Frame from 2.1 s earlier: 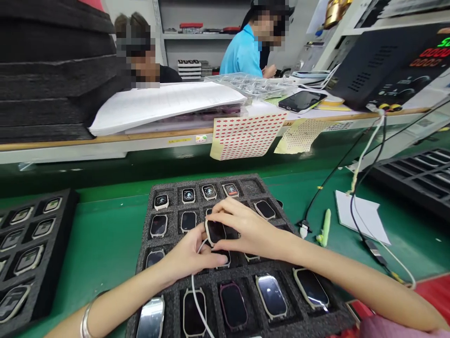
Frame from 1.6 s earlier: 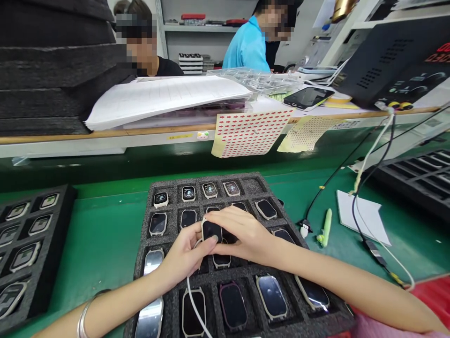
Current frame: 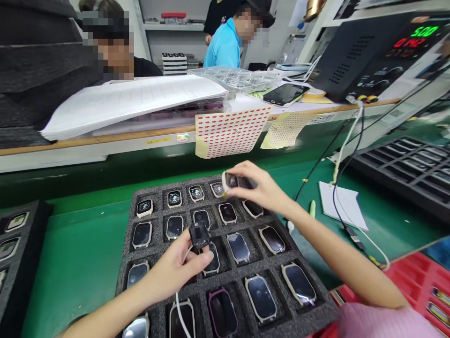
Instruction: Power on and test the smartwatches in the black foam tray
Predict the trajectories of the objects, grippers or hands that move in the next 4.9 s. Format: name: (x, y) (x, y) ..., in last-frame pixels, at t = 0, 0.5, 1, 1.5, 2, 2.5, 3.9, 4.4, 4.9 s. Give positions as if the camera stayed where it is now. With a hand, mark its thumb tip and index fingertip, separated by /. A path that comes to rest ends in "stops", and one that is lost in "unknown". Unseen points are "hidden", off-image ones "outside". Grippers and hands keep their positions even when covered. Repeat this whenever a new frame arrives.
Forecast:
black magnetic charger with white cable: (200, 235) (202, 238) (204, 239) hidden hidden hidden (206, 248) (204, 246) hidden
silver smartwatch: (252, 207) (256, 208) (247, 205) (200, 242) (195, 244) (196, 245) (254, 209) (252, 208) (251, 207)
silver smartwatch: (227, 213) (227, 213) (227, 213) (227, 213) (227, 213) (227, 213) (227, 213) (229, 211) (201, 245)
left hand: (213, 253)/(214, 239) (215, 257)/(214, 244) (216, 269)/(219, 249) (211, 250)/(211, 251) (207, 250)/(208, 254) (207, 250)/(200, 258) (221, 272)/(220, 259) (218, 264)/(214, 252) (212, 253)/(210, 247)
right hand: (227, 197)/(224, 179) (259, 206)/(247, 199) (246, 219)/(239, 202) (204, 251)/(194, 234) (199, 258)/(190, 235) (201, 259)/(189, 234) (256, 215)/(247, 200) (229, 223)/(225, 206) (208, 254)/(195, 236)

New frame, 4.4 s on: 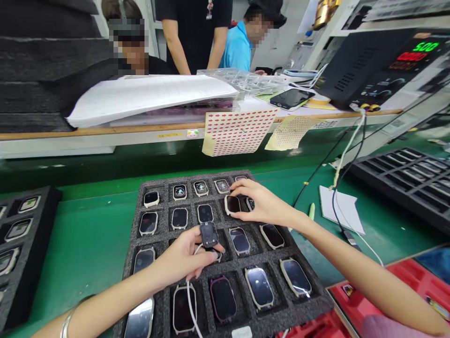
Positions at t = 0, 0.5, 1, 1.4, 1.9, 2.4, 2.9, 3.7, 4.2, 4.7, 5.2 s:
black magnetic charger with white cable: (209, 235) hidden hidden hidden (196, 229) (194, 231) (187, 236) hidden hidden hidden (177, 233)
silver smartwatch: (233, 204) (207, 232) (205, 239) (206, 240) (236, 199) (234, 201) stops
silver smartwatch: (205, 213) (205, 213) (205, 213) (205, 213) (205, 213) (203, 211) (195, 232) (187, 237) (187, 238) (189, 239) (202, 207)
left hand: (222, 251)/(218, 241) (217, 240)/(214, 236) (217, 246)/(213, 242) (217, 247)/(214, 241) (209, 243)/(207, 236) (202, 243)/(207, 233) (201, 250)/(207, 235) (198, 240)/(198, 244) (199, 240)/(198, 244) (200, 240)/(200, 244) (188, 240)/(189, 240)
right hand: (232, 216)/(229, 200) (212, 242)/(201, 224) (211, 251)/(199, 227) (211, 254)/(200, 228) (234, 213)/(230, 196) (205, 221)/(205, 208) (201, 242)/(192, 223) (190, 256)/(183, 230) (191, 256)/(184, 229) (191, 254)/(185, 232) (204, 218)/(201, 201)

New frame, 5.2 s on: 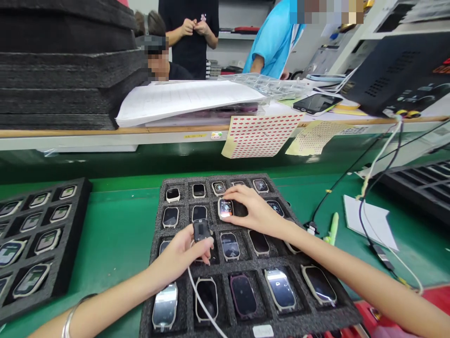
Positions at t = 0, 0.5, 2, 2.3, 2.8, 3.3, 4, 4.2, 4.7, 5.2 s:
black magnetic charger with white cable: (202, 231) (192, 234) hidden hidden (170, 248) (168, 249) hidden hidden hidden (162, 260)
silver smartwatch: (200, 213) (198, 213) (192, 241) (193, 242) (198, 211) stops
silver smartwatch: (171, 217) (171, 217) (171, 217) (171, 217) (171, 217) (170, 213) (172, 247) (170, 252) (170, 256) (165, 246)
left hand: (214, 238)/(212, 239) (201, 241)/(204, 241) (202, 245)/(201, 246) (204, 244)/(202, 246) (182, 262)/(185, 253) (181, 263)/(181, 255) (181, 252)/(183, 245) (178, 255)/(179, 255) (178, 259)/(178, 259) (179, 264)/(175, 242)
right hand: (226, 219)/(223, 203) (199, 221)/(199, 212) (193, 261)/(187, 238) (195, 260)/(187, 237) (198, 221)/(192, 205) (169, 221)/(166, 207) (176, 259)/(165, 244) (173, 264)/(163, 249) (173, 271)/(161, 253) (169, 258)/(158, 234)

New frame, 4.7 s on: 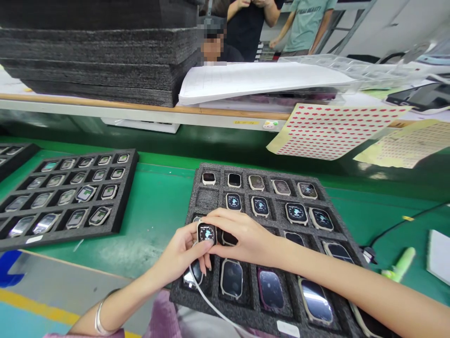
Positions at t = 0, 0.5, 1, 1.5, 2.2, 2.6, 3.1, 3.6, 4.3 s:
black magnetic charger with white cable: hidden (200, 235) (169, 233) (183, 237) hidden hidden hidden hidden hidden
silver smartwatch: (207, 234) (206, 223) (208, 198) stops
silver smartwatch: hidden hidden (198, 228) (205, 214) (195, 240) (198, 244) (201, 242) (197, 245) (195, 250)
left hand: (216, 238)/(213, 239) (216, 243)/(212, 223) (176, 241)/(184, 231) (192, 250)/(198, 236) (206, 242)/(209, 234) (209, 246)/(207, 247) (214, 257)/(211, 241) (212, 255)/(210, 243) (207, 249)/(207, 253)
right hand: (209, 247)/(201, 228) (208, 235)/(201, 211) (201, 232)/(205, 223) (203, 225)/(204, 212) (200, 252)/(189, 232) (200, 259)/(192, 238) (205, 256)/(194, 238) (203, 259)/(193, 235) (200, 264)/(189, 240)

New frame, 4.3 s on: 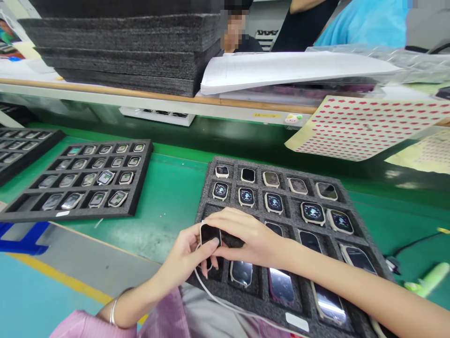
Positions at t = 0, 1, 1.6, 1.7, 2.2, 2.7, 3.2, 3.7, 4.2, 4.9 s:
black magnetic charger with white cable: hidden hidden hidden hidden (206, 226) (193, 224) (231, 235) hidden hidden hidden
silver smartwatch: (210, 237) (228, 240) (226, 237) (228, 239) (230, 208) (217, 221) stops
silver smartwatch: (243, 224) (243, 224) (243, 224) (243, 224) (243, 224) (243, 225) (244, 226) (241, 240) (233, 249) (236, 250)
left hand: (222, 238)/(221, 242) (232, 242)/(239, 249) (240, 246)/(239, 241) (240, 245)/(239, 242) (218, 234)/(220, 231) (205, 232)/(204, 224) (242, 247)/(241, 242) (251, 266)/(247, 238) (247, 253)/(242, 246) (250, 255)/(243, 238)
right hand: (215, 250)/(205, 228) (240, 243)/(217, 224) (232, 260)/(215, 225) (230, 253)/(218, 226) (228, 225)/(222, 202) (217, 233)/(214, 215) (245, 238)/(247, 229) (248, 248)/(239, 225) (238, 261)/(228, 240) (240, 265)/(230, 241)

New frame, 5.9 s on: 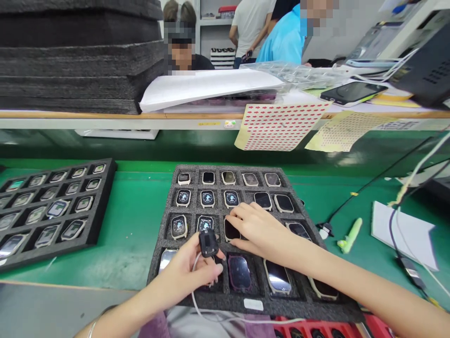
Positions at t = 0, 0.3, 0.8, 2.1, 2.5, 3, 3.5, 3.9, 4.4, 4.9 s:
black magnetic charger with white cable: (209, 243) hidden hidden (207, 252) (210, 254) (218, 249) hidden hidden hidden (220, 259)
silver smartwatch: (232, 229) (213, 241) (205, 249) (223, 235) (244, 228) stops
silver smartwatch: (259, 226) (259, 226) (259, 226) hidden (264, 231) (257, 238) (220, 254) (220, 257) (221, 257) (267, 229)
left hand: (222, 262)/(218, 247) (225, 279)/(221, 240) (218, 252)/(219, 247) (221, 269)/(217, 252) (225, 274)/(221, 264) (236, 278)/(232, 251) (234, 258)/(233, 250) (232, 260)/(231, 259) (234, 262)/(231, 261) (239, 281)/(233, 264)
right hand: (235, 238)/(232, 226) (220, 251)/(209, 231) (208, 265)/(199, 240) (224, 250)/(215, 223) (263, 239)/(254, 224) (256, 251)/(248, 224) (223, 265)/(213, 246) (222, 271)/(212, 249) (221, 274)/(213, 250) (265, 245)/(257, 222)

